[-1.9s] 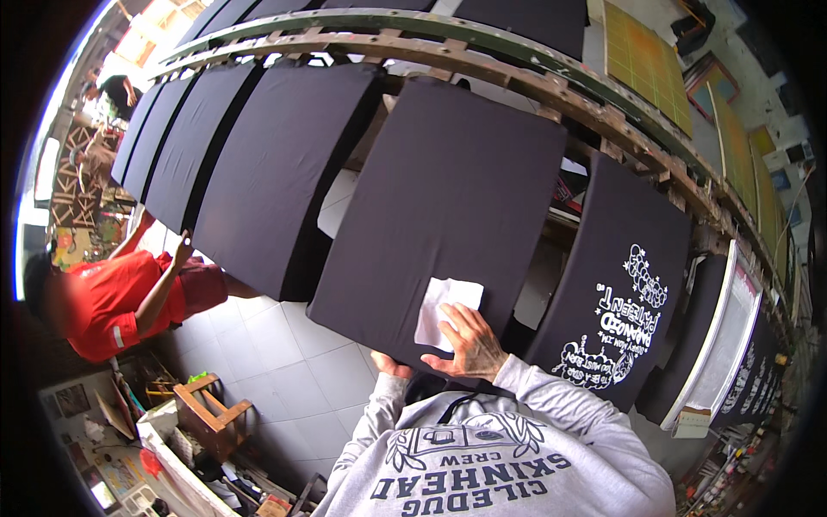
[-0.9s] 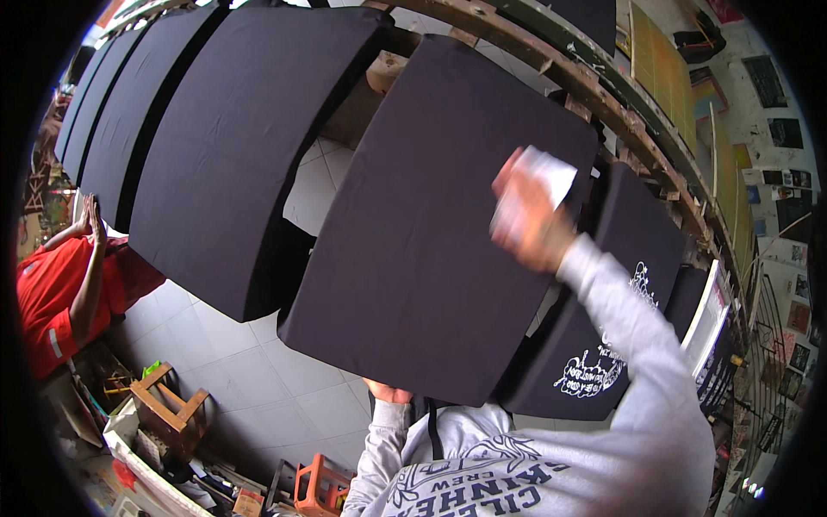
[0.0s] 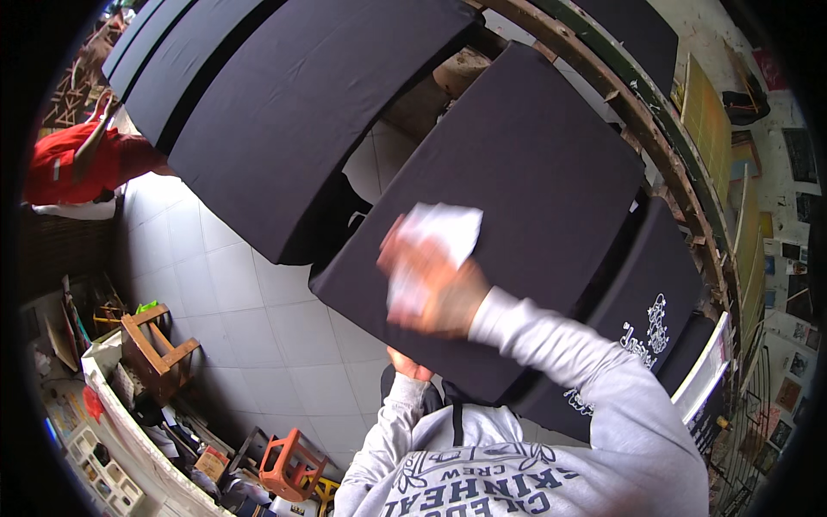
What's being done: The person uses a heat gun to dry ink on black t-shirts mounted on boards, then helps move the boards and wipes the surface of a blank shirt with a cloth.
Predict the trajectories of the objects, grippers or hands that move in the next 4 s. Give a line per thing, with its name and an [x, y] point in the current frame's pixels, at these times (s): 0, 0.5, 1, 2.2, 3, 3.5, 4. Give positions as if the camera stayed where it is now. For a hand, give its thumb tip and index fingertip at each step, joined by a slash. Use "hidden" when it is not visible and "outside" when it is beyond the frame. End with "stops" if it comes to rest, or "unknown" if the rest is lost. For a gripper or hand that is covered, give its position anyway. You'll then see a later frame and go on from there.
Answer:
white wiping cloth: [437, 252] [437, 148] [566, 235] [266, 134] [416, 45] [314, 38] [199, 162]
left hand: [386, 327]/[405, 306] [391, 323]/[405, 312] [380, 328]/[400, 315] [233, 207]/[246, 194] [217, 213]/[236, 206] [219, 213]/[237, 203] [224, 215]/[243, 203]
right hand: [419, 281]/[413, 232] [366, 256]/[371, 196] [527, 249]/[550, 206] [257, 152]/[271, 105] [363, 87]/[388, 46] [284, 77]/[301, 45] [220, 138]/[222, 109]

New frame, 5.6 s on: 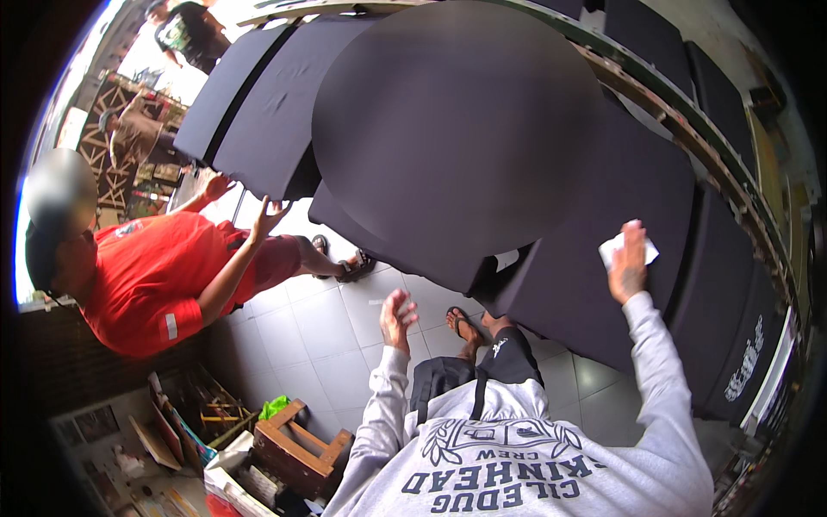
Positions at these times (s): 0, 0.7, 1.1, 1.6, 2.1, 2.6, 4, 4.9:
white wiping cloth: [628, 252] [414, 233] [410, 208] [522, 121] [537, 74] [450, 96] [344, 220] [503, 178]
left hand: [388, 298]/[400, 292] [380, 251]/[386, 242] [375, 271]/[384, 259] [371, 260]/[393, 250] [367, 269]/[388, 253] [365, 269]/[384, 256] [365, 265]/[379, 252] [374, 258]/[389, 255]
right hand: [621, 251]/[632, 228] [404, 263]/[391, 226] [424, 192]/[413, 163] [505, 140]/[505, 111] [489, 125]/[497, 94] [428, 121]/[428, 94] [351, 206]/[341, 183] [484, 199]/[487, 160]

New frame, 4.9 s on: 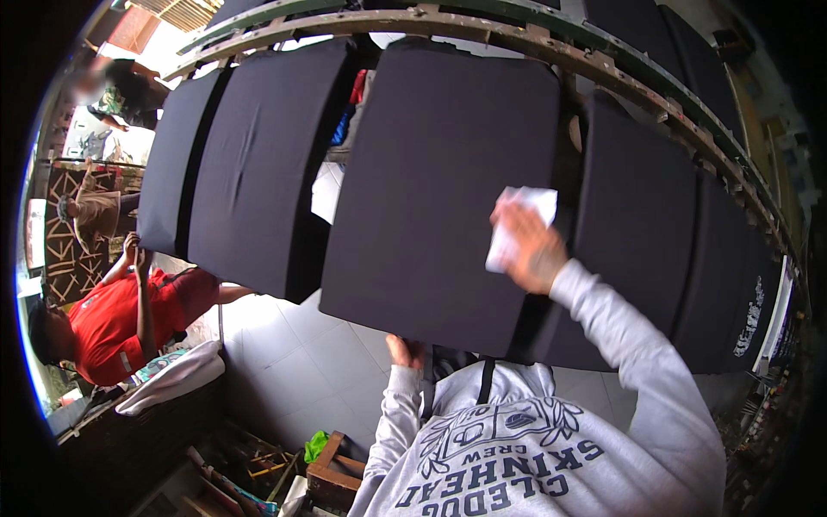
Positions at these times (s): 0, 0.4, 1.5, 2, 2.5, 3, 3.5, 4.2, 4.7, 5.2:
white wiping cloth: [521, 227] [366, 278] [291, 248] [296, 210] [287, 226] [253, 236] [264, 158] [267, 191] [247, 234] [284, 159]
left hand: [392, 320]/[405, 311] [333, 339]/[348, 346] [291, 264]/[281, 233] [306, 214]/[298, 182] [300, 219]/[295, 190] [265, 233]/[253, 209] [267, 158]/[262, 132] [270, 195]/[261, 167] [250, 225]/[235, 206] [287, 150]/[278, 122]
right hand: [503, 252]/[500, 209] [361, 299]/[344, 265] [317, 231]/[307, 203] [359, 206]/[374, 169] [347, 209]/[375, 173] [352, 210]/[381, 172] [351, 208]/[381, 171] [358, 214]/[383, 176] [362, 215]/[387, 179] unknown

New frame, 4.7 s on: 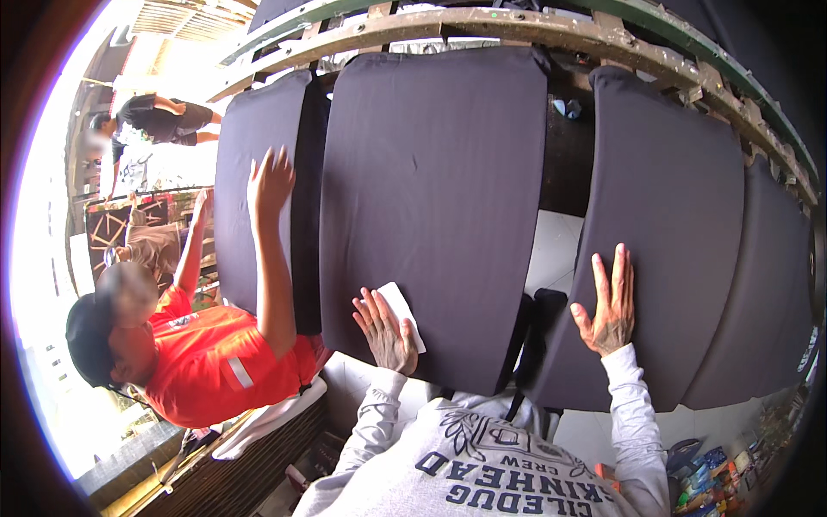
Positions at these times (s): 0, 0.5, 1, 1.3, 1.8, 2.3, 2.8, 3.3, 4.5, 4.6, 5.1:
white wiping cloth: [398, 318] [441, 216] [396, 103] [349, 196] [352, 102] [339, 314] [472, 350] [352, 337] [421, 347] [435, 341] [437, 332]
left hand: [402, 307]/[367, 278] [443, 204]/[418, 161] [414, 113]/[389, 81] [369, 209]/[338, 183] [375, 108]/[350, 82] [361, 312]/[325, 299] [454, 341]/[421, 314] [382, 335]/[345, 324] [447, 342]/[400, 335] [438, 351]/[386, 349] [427, 354]/[436, 346]

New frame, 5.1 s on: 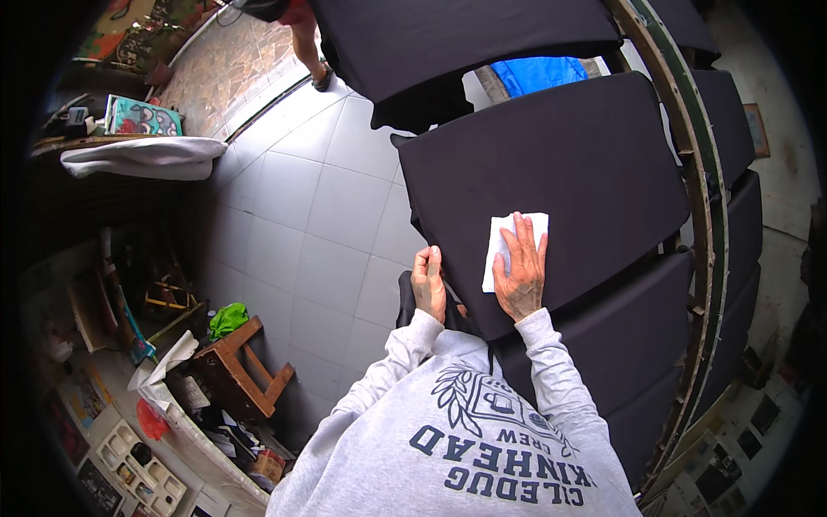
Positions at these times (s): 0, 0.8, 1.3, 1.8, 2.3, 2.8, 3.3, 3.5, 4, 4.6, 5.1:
white wiping cloth: [516, 251] [566, 248] stops
blank black t-shirt: [549, 187] [549, 187] [545, 195] [538, 202] [549, 215] [543, 208] [539, 214] [538, 211] [533, 198] [535, 186] [534, 194]
left hand: [432, 249]/[439, 251] [462, 277]/[451, 245] [460, 228]/[458, 215] [470, 246]/[485, 235] [481, 249]/[470, 258] [461, 220]/[463, 219] [452, 241]/[456, 240] [442, 236]/[445, 235] [422, 227]/[423, 227] [409, 118]/[416, 131] [396, 160]/[405, 162]
right hand: [507, 257]/[507, 228] [510, 276]/[529, 261] [426, 277]/[417, 270] [450, 242]/[465, 231] [476, 301]/[471, 266] [481, 294]/[471, 288] [478, 316]/[459, 314] [464, 308]/[449, 306] [441, 270]/[437, 262] [502, 327]/[498, 308] [495, 339]/[496, 326]

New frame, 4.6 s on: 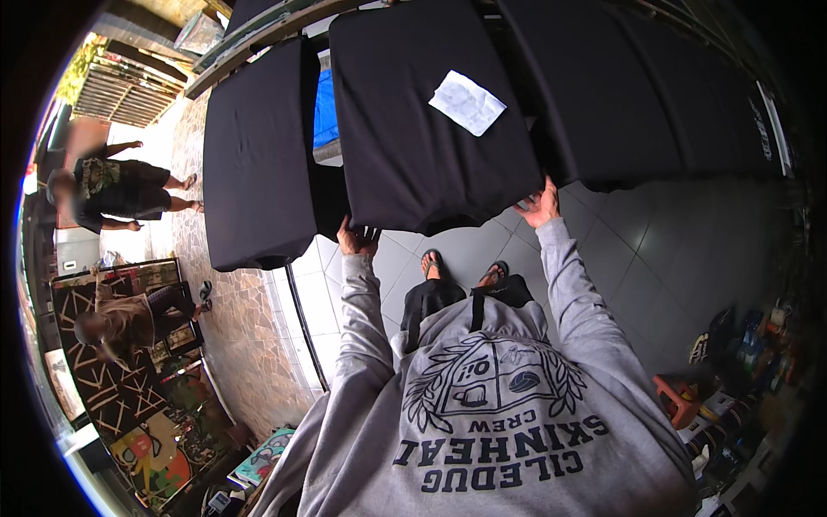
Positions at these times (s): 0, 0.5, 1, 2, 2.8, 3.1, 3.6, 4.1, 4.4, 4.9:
blank black t-shirt: [433, 123] [438, 122] [437, 118] [426, 105] [413, 59] [416, 67] [413, 68] [413, 67] [417, 73] [417, 90]
left hand: [348, 212]/[364, 211] [378, 229]/[386, 225] [388, 243]/[385, 243] [381, 16]/[382, 12] [400, 30]/[399, 18] [398, 16]/[395, 8] [407, 15]/[410, 17] [409, 22]/[413, 24] [409, 23]/[408, 24] [372, 28]/[352, 33]
right hand: [552, 175]/[537, 177] [564, 186]/[555, 184] [558, 194]/[549, 192] [443, 3]/outside [433, 21]/[430, 12] [428, 16]/[424, 2] [422, 26]/[432, 20] [425, 21]/[421, 20] [421, 22]/[420, 16] [418, 9]/[436, 6]

